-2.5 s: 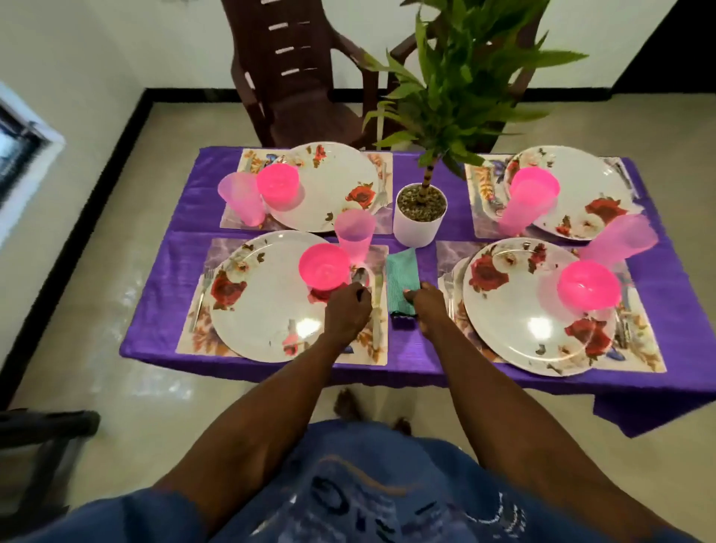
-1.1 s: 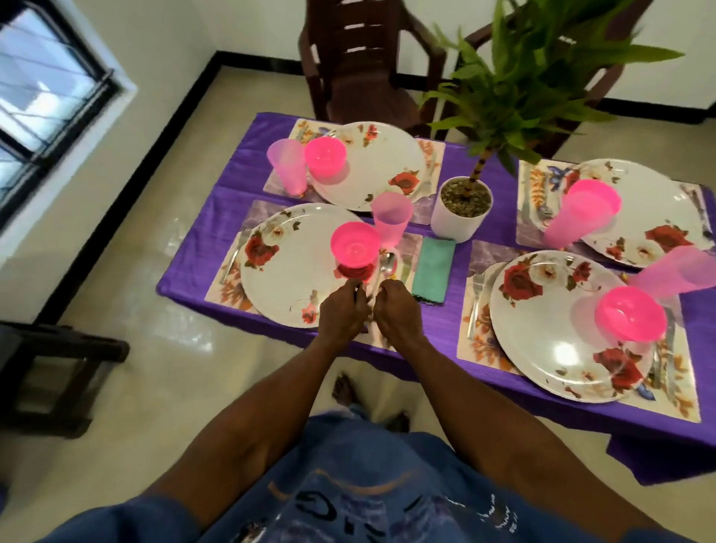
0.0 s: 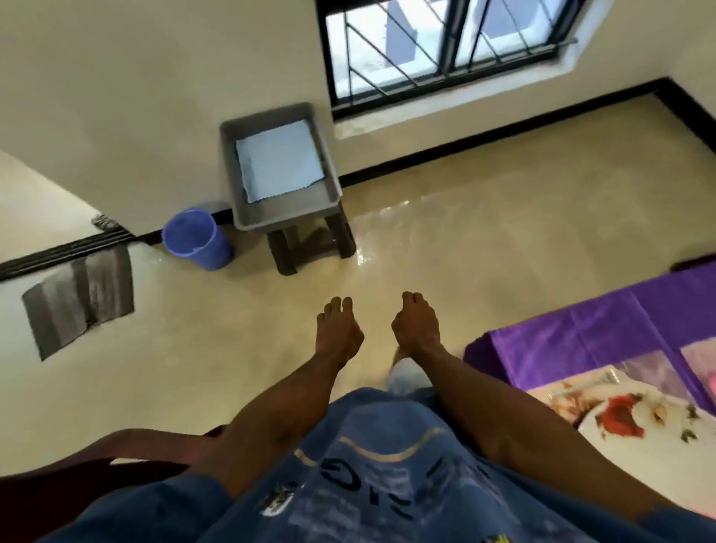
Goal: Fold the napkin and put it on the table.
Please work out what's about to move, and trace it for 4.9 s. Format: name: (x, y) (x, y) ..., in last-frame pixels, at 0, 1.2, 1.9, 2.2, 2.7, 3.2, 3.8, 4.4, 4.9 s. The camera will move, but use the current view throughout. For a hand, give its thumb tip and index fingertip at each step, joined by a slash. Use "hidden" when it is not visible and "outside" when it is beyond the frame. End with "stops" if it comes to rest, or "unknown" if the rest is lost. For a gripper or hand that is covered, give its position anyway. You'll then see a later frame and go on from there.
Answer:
light blue napkin: (280, 161) (280, 161) (280, 161) (278, 157) (266, 134) (303, 134) (284, 132) (257, 115) (267, 147)
left hand: (353, 323)/(347, 300) (280, 182)/(277, 182) (282, 176)/(282, 176) (280, 178)/(280, 178) (270, 160)/(271, 159) (257, 112)/(256, 100) (251, 110)/(228, 99) (170, 85)/(176, 87) (217, 127)/(218, 131)
right hand: (405, 315)/(406, 300) (323, 164)/(323, 167) (310, 172)/(315, 179) (309, 174)/(309, 173) (292, 137)/(292, 132) (284, 92)/(285, 84) (277, 70)/(279, 74) (292, 63)/(289, 70) (288, 114)/(286, 120)

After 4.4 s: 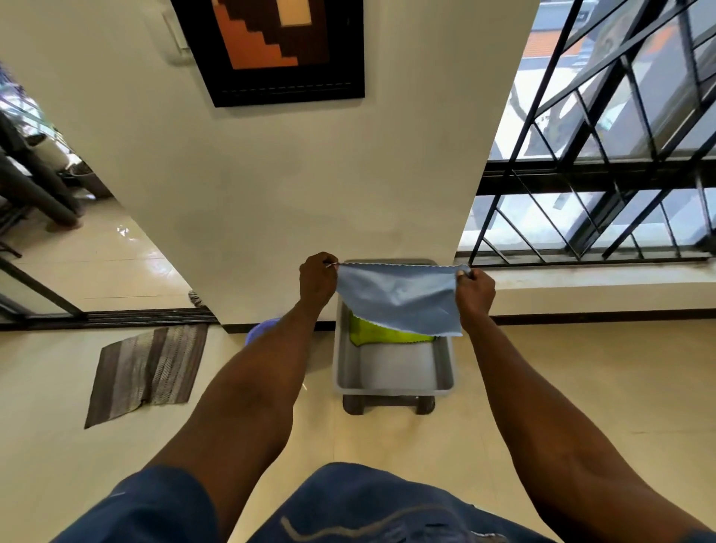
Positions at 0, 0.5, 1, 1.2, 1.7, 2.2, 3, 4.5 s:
light blue napkin: (399, 297) (398, 327) (401, 351) (400, 346) (397, 350) (397, 355) (401, 321) (403, 283)
left hand: (332, 267)/(336, 267) (360, 309)/(359, 311) (397, 329)/(399, 326) (394, 325)/(398, 323) (397, 323)/(398, 322) (398, 321)/(399, 322) (379, 290)/(384, 291) (406, 241)/(408, 246)
right hand: (462, 274)/(459, 282) (439, 315)/(436, 322) (406, 327)/(401, 327) (408, 329)/(399, 325) (411, 327)/(404, 328) (403, 331)/(397, 330) (423, 310)/(427, 307) (418, 262)/(424, 263)

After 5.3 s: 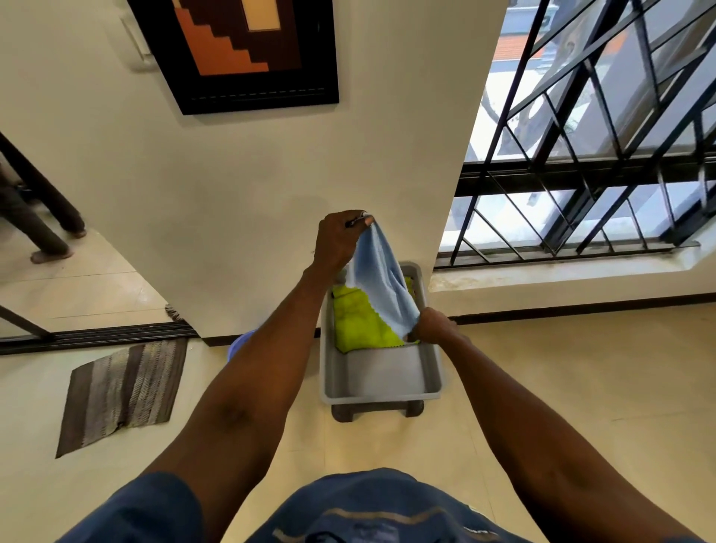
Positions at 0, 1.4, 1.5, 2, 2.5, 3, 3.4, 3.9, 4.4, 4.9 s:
light blue napkin: (380, 278) (386, 276) (383, 274) (390, 297) (359, 314) (371, 321) (381, 326) (377, 318) (376, 316) (385, 307)
left hand: (369, 219)/(368, 230) (356, 255)/(346, 260) (359, 249)/(353, 250) (373, 285)/(370, 275) (352, 282)/(347, 280) (341, 309)/(342, 289) (349, 314)/(349, 298) (350, 307)/(351, 295) (347, 297)/(346, 296) (354, 271)/(354, 277)
right hand: (399, 342)/(418, 327) (410, 251)/(412, 252) (411, 251)/(414, 250) (424, 244)/(426, 253) (384, 304)/(396, 290) (394, 312)/(396, 299) (406, 311)/(408, 301) (408, 316)/(410, 306) (408, 301)/(413, 309) (420, 273)/(416, 282)

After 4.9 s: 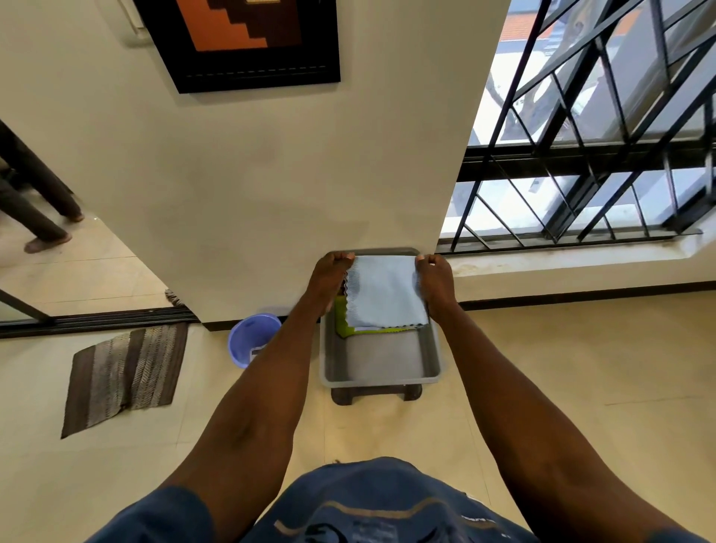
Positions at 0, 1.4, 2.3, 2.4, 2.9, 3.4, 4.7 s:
light blue napkin: (385, 291) (397, 297) (457, 289) (468, 293) (525, 333) (575, 430) hidden
left hand: (354, 255)/(354, 261) (365, 288)/(375, 282) (433, 298)/(436, 269) (444, 299)/(451, 280) (520, 326)/(526, 328) (570, 411)/(562, 413) unknown
right hand: (421, 257)/(417, 266) (430, 294)/(426, 282) (489, 299)/(496, 277) (500, 300)/(509, 282) (539, 321)/(529, 324) (585, 423)/(586, 426) unknown

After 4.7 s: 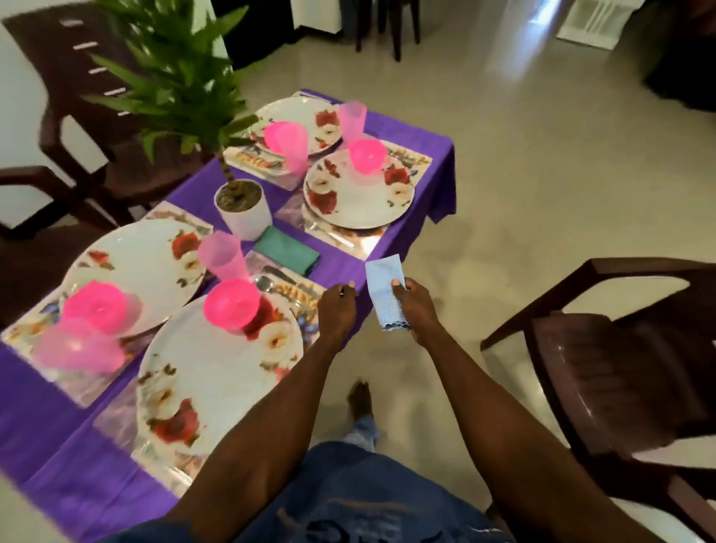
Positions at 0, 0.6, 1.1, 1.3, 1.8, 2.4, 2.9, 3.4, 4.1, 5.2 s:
light blue napkin: (387, 292) (430, 172) (419, 130) (405, 127) (387, 131) (389, 130) (389, 130) (389, 130) hidden hidden
left hand: (348, 290)/(357, 299) (399, 159)/(402, 171) (400, 123)/(408, 128) (388, 121)/(395, 128) (379, 123)/(386, 131) (389, 124)/(400, 127) (411, 156)/(409, 164) (421, 267)/(422, 278) (428, 449)/(428, 464) outside
right hand: (393, 282)/(389, 288) (434, 163)/(431, 170) (422, 119)/(419, 126) (407, 119)/(407, 123) (391, 122)/(389, 124) (400, 123)/(389, 121) (412, 144)/(406, 151) (417, 250)/(412, 257) (399, 430)/(390, 440) outside

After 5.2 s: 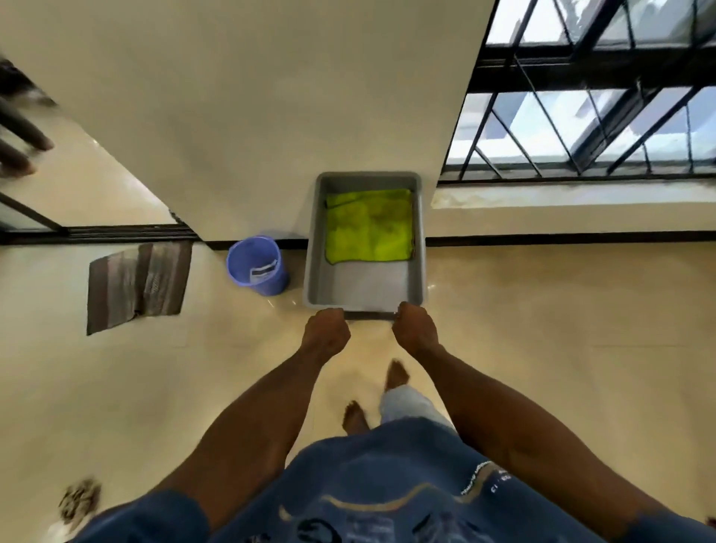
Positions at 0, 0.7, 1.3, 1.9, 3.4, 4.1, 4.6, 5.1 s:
lime green napkin: (369, 226) (369, 226) (371, 218) (362, 198) (350, 181) (366, 173) (358, 225) (359, 244)
left hand: (340, 323)/(340, 323) (355, 242)/(349, 239) (348, 248)/(345, 248) (330, 198)/(333, 189) (339, 143)/(335, 149) (312, 128)/(316, 124) (331, 192)/(323, 203) (324, 197)/(323, 205)
right hand: (403, 322)/(402, 321) (392, 248)/(391, 247) (382, 239)/(383, 241) (368, 183)/(364, 190) (389, 145)/(383, 134) (435, 148)/(428, 136) (399, 212)/(398, 209) (407, 222)/(405, 218)

